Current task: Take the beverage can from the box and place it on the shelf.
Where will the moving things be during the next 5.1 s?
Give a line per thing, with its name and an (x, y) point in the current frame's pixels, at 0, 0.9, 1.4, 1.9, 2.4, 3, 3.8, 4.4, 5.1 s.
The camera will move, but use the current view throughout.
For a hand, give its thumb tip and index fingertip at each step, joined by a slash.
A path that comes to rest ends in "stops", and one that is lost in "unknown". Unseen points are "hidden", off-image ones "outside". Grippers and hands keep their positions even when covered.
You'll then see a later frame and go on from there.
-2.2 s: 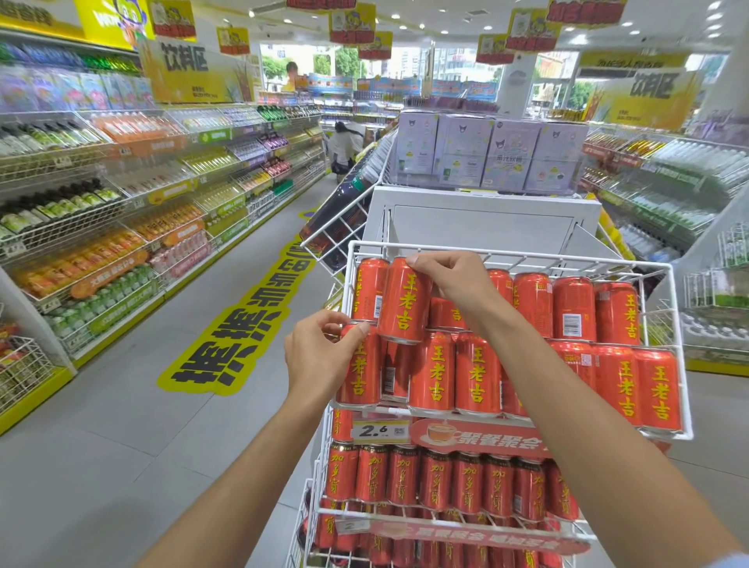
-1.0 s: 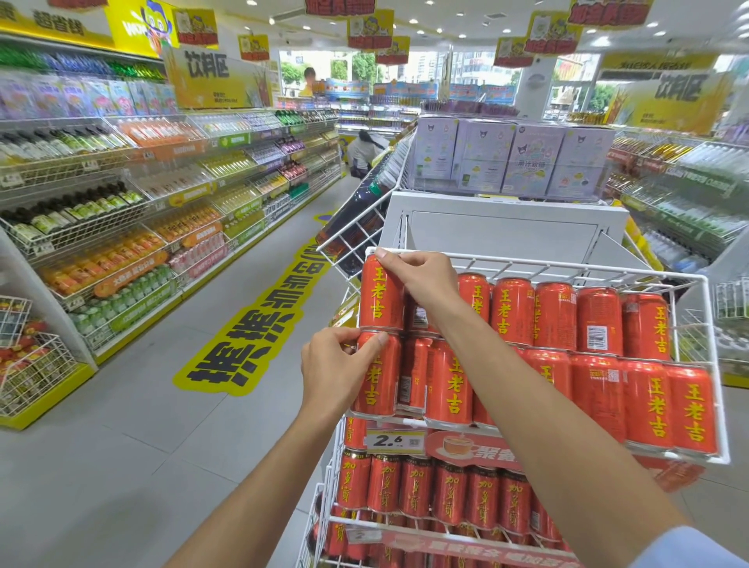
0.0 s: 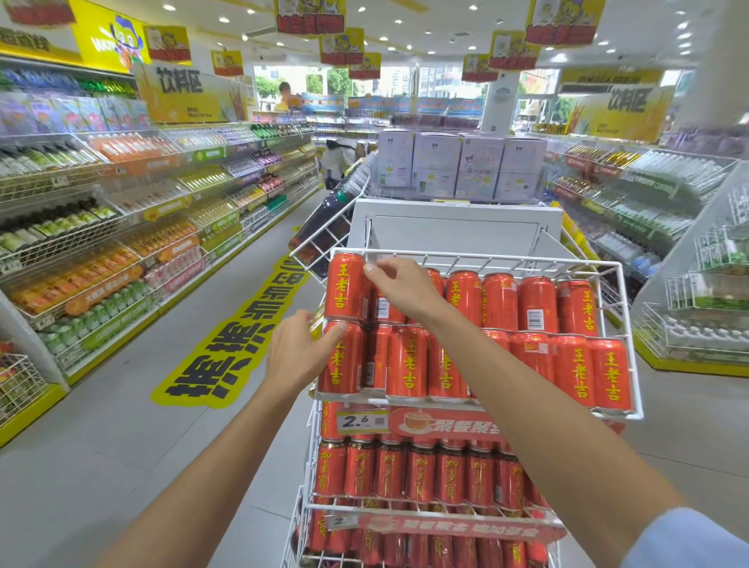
red herbal tea can: hidden outside outside outside outside outside outside (433, 311) (414, 291)
red herbal tea can: hidden outside outside outside outside outside outside (506, 317) (458, 289)
left hand: (344, 321)/(317, 322) outside/(469, 545) outside outside outside outside (474, 543)/(450, 550) (432, 251)/(427, 275) (412, 234)/(395, 264)
right hand: (364, 268)/(371, 278) (593, 556)/(602, 494) outside outside outside outside (516, 549)/outside (489, 253)/(514, 310) (449, 245)/(472, 283)

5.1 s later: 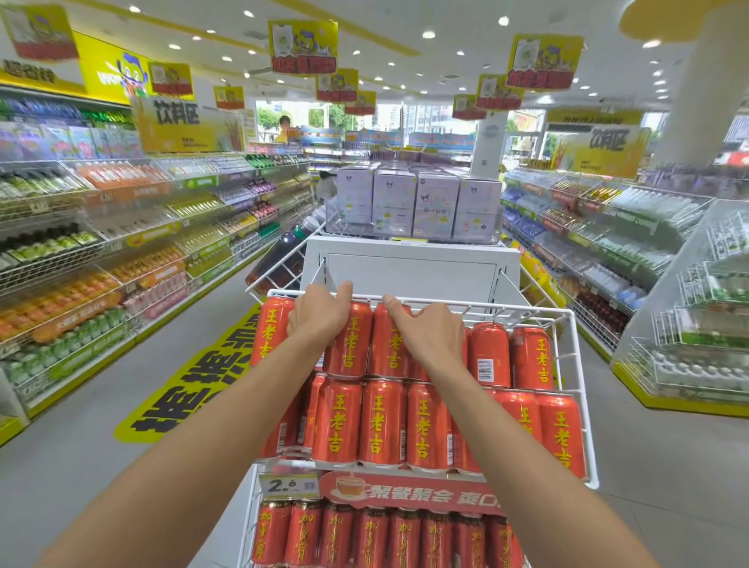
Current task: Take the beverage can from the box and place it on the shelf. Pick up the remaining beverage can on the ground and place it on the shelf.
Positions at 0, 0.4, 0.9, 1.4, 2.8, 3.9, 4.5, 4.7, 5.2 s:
left hand: (349, 279)/(335, 309) (375, 308)/(343, 325) (368, 308)/(341, 324) (359, 313)/(337, 318) (388, 404)/(364, 386) outside outside outside outside
right hand: (386, 292)/(413, 332) (385, 299)/(413, 335) (376, 311)/(411, 335) (378, 311)/(412, 339) (408, 385)/(426, 350) outside outside outside outside

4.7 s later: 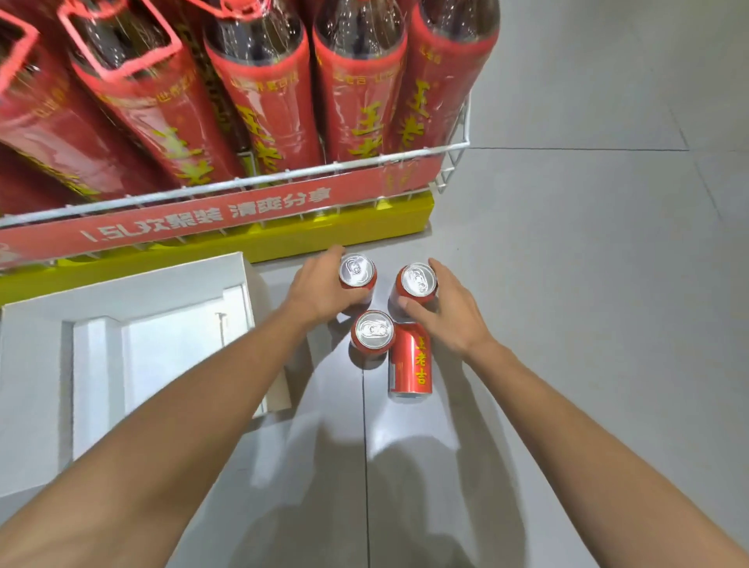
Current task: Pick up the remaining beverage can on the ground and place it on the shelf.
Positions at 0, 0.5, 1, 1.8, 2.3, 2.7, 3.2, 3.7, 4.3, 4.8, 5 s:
red herbal tea can: (357, 279) (331, 1) hidden hidden hidden hidden hidden hidden hidden hidden hidden
red herbal tea can: (413, 288) (491, 13) hidden hidden hidden hidden hidden hidden hidden hidden hidden
left hand: (372, 295)/(350, 267) (358, 121)/(338, 88) unknown
right hand: (400, 299)/(426, 267) (466, 75)/(475, 41) unknown

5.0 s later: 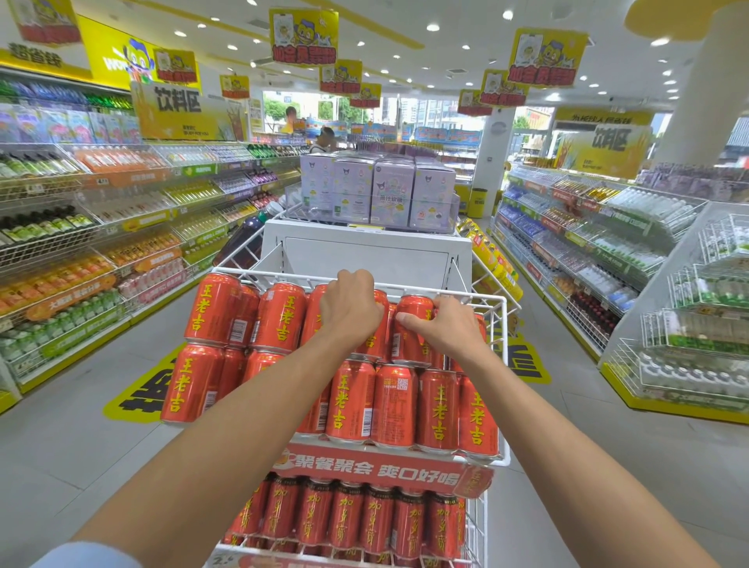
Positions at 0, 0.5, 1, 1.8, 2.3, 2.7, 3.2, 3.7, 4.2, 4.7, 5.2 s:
left hand: (373, 302)/(365, 297) (374, 302)/(365, 296) (374, 303)/(364, 296) (369, 301)/(358, 295) (368, 302)/(357, 297) (366, 305)/(356, 300) (372, 318)/(351, 309) (440, 489)/(400, 448) outside outside outside
right hand: (393, 311)/(418, 320) (394, 313)/(423, 327) (389, 312)/(423, 326) (384, 309)/(419, 324) (384, 307)/(419, 322) (382, 313)/(417, 322) (388, 312)/(418, 318) (461, 455)/(480, 407) outside outside outside

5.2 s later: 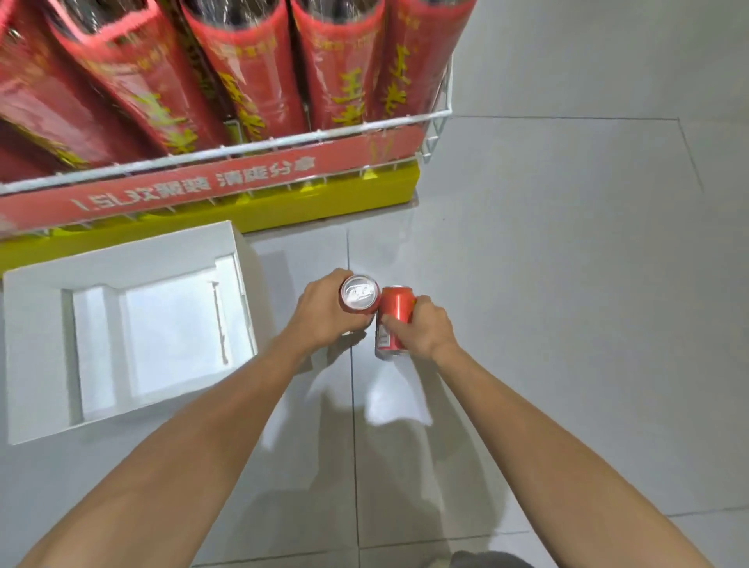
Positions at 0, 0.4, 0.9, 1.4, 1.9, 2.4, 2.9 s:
right hand: (386, 318)/(412, 310) outside unknown

